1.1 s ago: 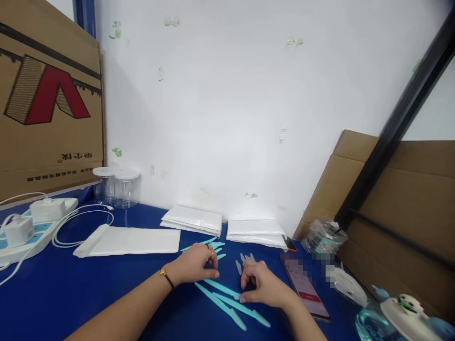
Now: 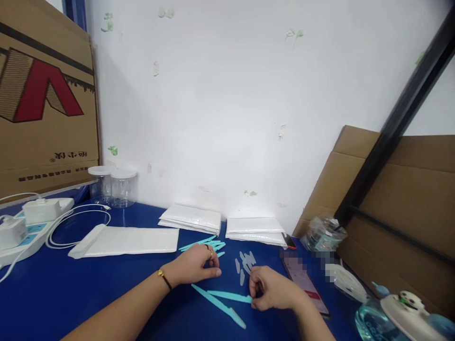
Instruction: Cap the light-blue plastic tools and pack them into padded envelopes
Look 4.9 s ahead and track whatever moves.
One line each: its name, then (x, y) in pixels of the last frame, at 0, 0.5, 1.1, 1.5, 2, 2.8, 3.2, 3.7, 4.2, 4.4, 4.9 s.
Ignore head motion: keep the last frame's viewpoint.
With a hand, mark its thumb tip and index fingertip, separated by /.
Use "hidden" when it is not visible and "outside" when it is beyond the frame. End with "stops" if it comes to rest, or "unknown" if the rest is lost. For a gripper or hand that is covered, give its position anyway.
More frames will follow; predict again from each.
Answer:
light-blue plastic tool: (222, 305) (222, 305) (228, 275) (224, 249) (224, 254) (224, 260) (224, 261) outside stops
light-blue plastic tool: (233, 296) (211, 256) hidden hidden hidden hidden hidden hidden hidden hidden hidden
left hand: (220, 272)/(218, 270) (210, 251)/(208, 252) (223, 277)/(218, 277) (218, 251)/(218, 261) (220, 258)/(219, 264) (223, 262)/(218, 270) (223, 264)/(218, 273) (219, 274)/(218, 271) (212, 262)/(209, 266) (211, 262)/(210, 267) (207, 265)/(212, 267)
right hand: (256, 307)/(255, 302) (251, 262)/(251, 263) (240, 281)/(244, 289) (259, 249)/(257, 262) (250, 253)/(247, 252) (247, 253)/(244, 256) (242, 259)/(239, 260) (244, 270)/(244, 275) (248, 286)/(244, 284) (247, 278)/(238, 273) (248, 259)/(249, 262)

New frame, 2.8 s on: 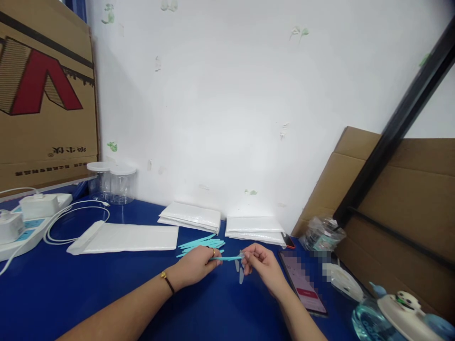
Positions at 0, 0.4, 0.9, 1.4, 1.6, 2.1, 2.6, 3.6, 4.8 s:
light-blue plastic tool: (225, 259) (225, 260) (247, 339) stops
light-blue plastic tool: hidden hidden hidden (219, 264) (220, 263) (221, 263) (223, 261) (214, 278) (214, 278)
left hand: (223, 260)/(218, 268) (223, 263)/(218, 271) (219, 272)/(218, 269) (212, 260)/(209, 264) (210, 260)/(210, 265) (207, 263)/(212, 265) (211, 263)/(216, 265) (211, 257)/(214, 252) (214, 257)/(214, 259)
right hand: (248, 252)/(244, 254) (242, 257)/(239, 259) (244, 269)/(243, 274) (248, 284)/(244, 282) (246, 276)/(238, 271) (248, 258)/(249, 260) (248, 252)/(248, 258) (238, 262)/(236, 261) (236, 260)/(235, 262)

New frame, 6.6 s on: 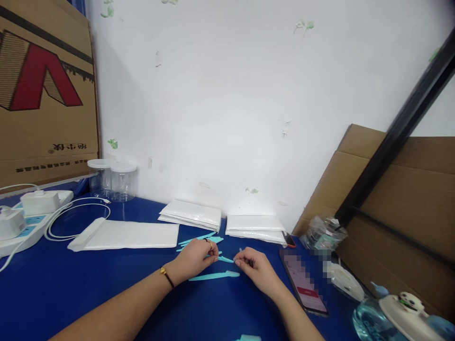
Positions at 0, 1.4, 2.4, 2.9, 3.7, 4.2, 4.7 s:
light-blue plastic tool: (225, 260) (215, 276) (215, 276) (215, 276) (215, 276) hidden hidden
light-blue plastic tool: hidden (214, 253) (216, 271) (216, 271) (216, 271) (216, 271) hidden
light-blue plastic tool: hidden hidden hidden (215, 248) (222, 249) (224, 261) (218, 267)
left hand: (217, 258)/(217, 260) (204, 252)/(206, 255) (218, 263)/(218, 258) (206, 245)/(205, 250) (211, 249)/(212, 252) (217, 258)/(216, 261) (205, 248)/(203, 252)
right hand: (237, 261)/(234, 264) (245, 269)/(244, 269) (243, 258)/(238, 260) (243, 256)/(240, 258) (242, 252)/(239, 256) (237, 259)/(234, 262) (248, 260)/(247, 264)

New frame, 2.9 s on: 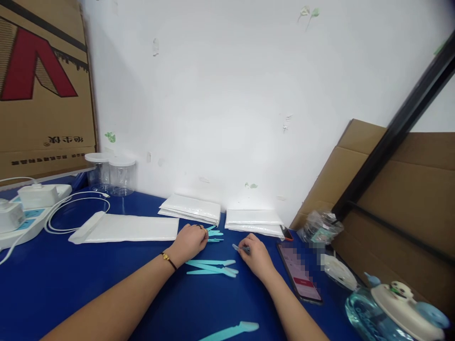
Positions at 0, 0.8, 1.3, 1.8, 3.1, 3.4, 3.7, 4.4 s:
light-blue plastic tool: (214, 241) (221, 242) (223, 253) (217, 259) (217, 259) hidden hidden hidden
light-blue plastic tool: hidden hidden hidden (213, 244) (221, 246) (222, 249) (217, 257) hidden
left hand: (206, 238)/(205, 242) (211, 242)/(211, 245) (216, 250)/(215, 253) (205, 241)/(202, 244) (216, 243)/(211, 251) (217, 245)/(214, 253) (210, 244)/(210, 246) (204, 233)/(201, 238)
right hand: (242, 249)/(239, 250) (241, 245)/(238, 248) (236, 251)/(233, 254) (247, 253)/(246, 256) (246, 250)/(237, 255) (241, 252)/(233, 259) (252, 246)/(244, 247) (244, 243)/(242, 247)

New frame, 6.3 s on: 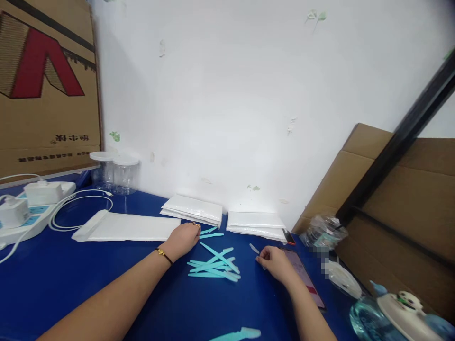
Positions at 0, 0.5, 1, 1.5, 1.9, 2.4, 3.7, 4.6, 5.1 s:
light-blue plastic tool: (210, 236) (210, 236) (221, 244) (223, 238) (224, 237) (224, 237) (228, 256) hidden hidden
clear plastic cap: (254, 249) (252, 248) (250, 245) (247, 242) (250, 242) (253, 245) hidden hidden hidden
left hand: (196, 236)/(197, 238) (197, 234)/(196, 238) (210, 239)/(210, 243) (214, 236)/(212, 237) (215, 236)/(211, 236) (215, 236)/(212, 236) (216, 245)/(217, 243) (208, 237)/(207, 241) (212, 237)/(210, 240)
right hand: (258, 259)/(262, 262) (251, 251)/(252, 250) (256, 242)/(256, 246) (253, 244)/(253, 248) (255, 243)/(252, 242) (255, 242)/(249, 244) (253, 245)/(248, 246) (247, 247)/(248, 251) (252, 242)/(250, 247)

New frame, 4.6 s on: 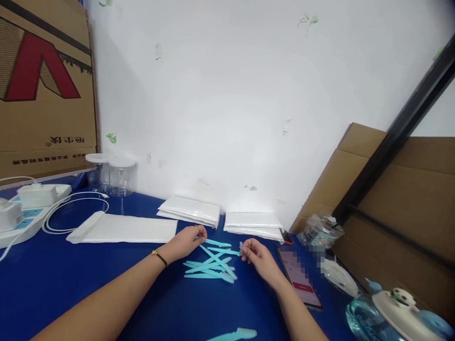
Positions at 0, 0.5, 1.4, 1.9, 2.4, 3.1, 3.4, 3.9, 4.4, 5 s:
white padded envelope: (124, 228) (124, 228) (124, 228) (124, 228) (124, 228) (124, 228) (124, 228) (124, 228) (124, 228) (116, 234)
bunch of light-blue plastic tools: (210, 266) (210, 266) (210, 266) (210, 266) (222, 260) (218, 256) (206, 245) (212, 269) (229, 267) (243, 250)
light-blue plastic tool: (215, 242) (218, 243) (220, 243) (224, 251) hidden hidden hidden hidden hidden hidden
left hand: (204, 238)/(203, 242) (208, 238)/(207, 241) (211, 239)/(209, 242) (213, 245)/(213, 249) (219, 272)/(222, 249) (209, 265)/(211, 254) (216, 248)/(212, 247) (230, 264)/(225, 267) (228, 302)/(228, 292) (146, 256)/(166, 220)
right hand: (244, 247)/(245, 251) (248, 242)/(246, 248) (245, 244)/(246, 249) (239, 249)/(239, 254) (242, 259)/(236, 255) (242, 309)/(239, 309) (237, 332)/(238, 322) (232, 267)/(236, 264) (212, 264)/(207, 263) (227, 241)/(228, 246)

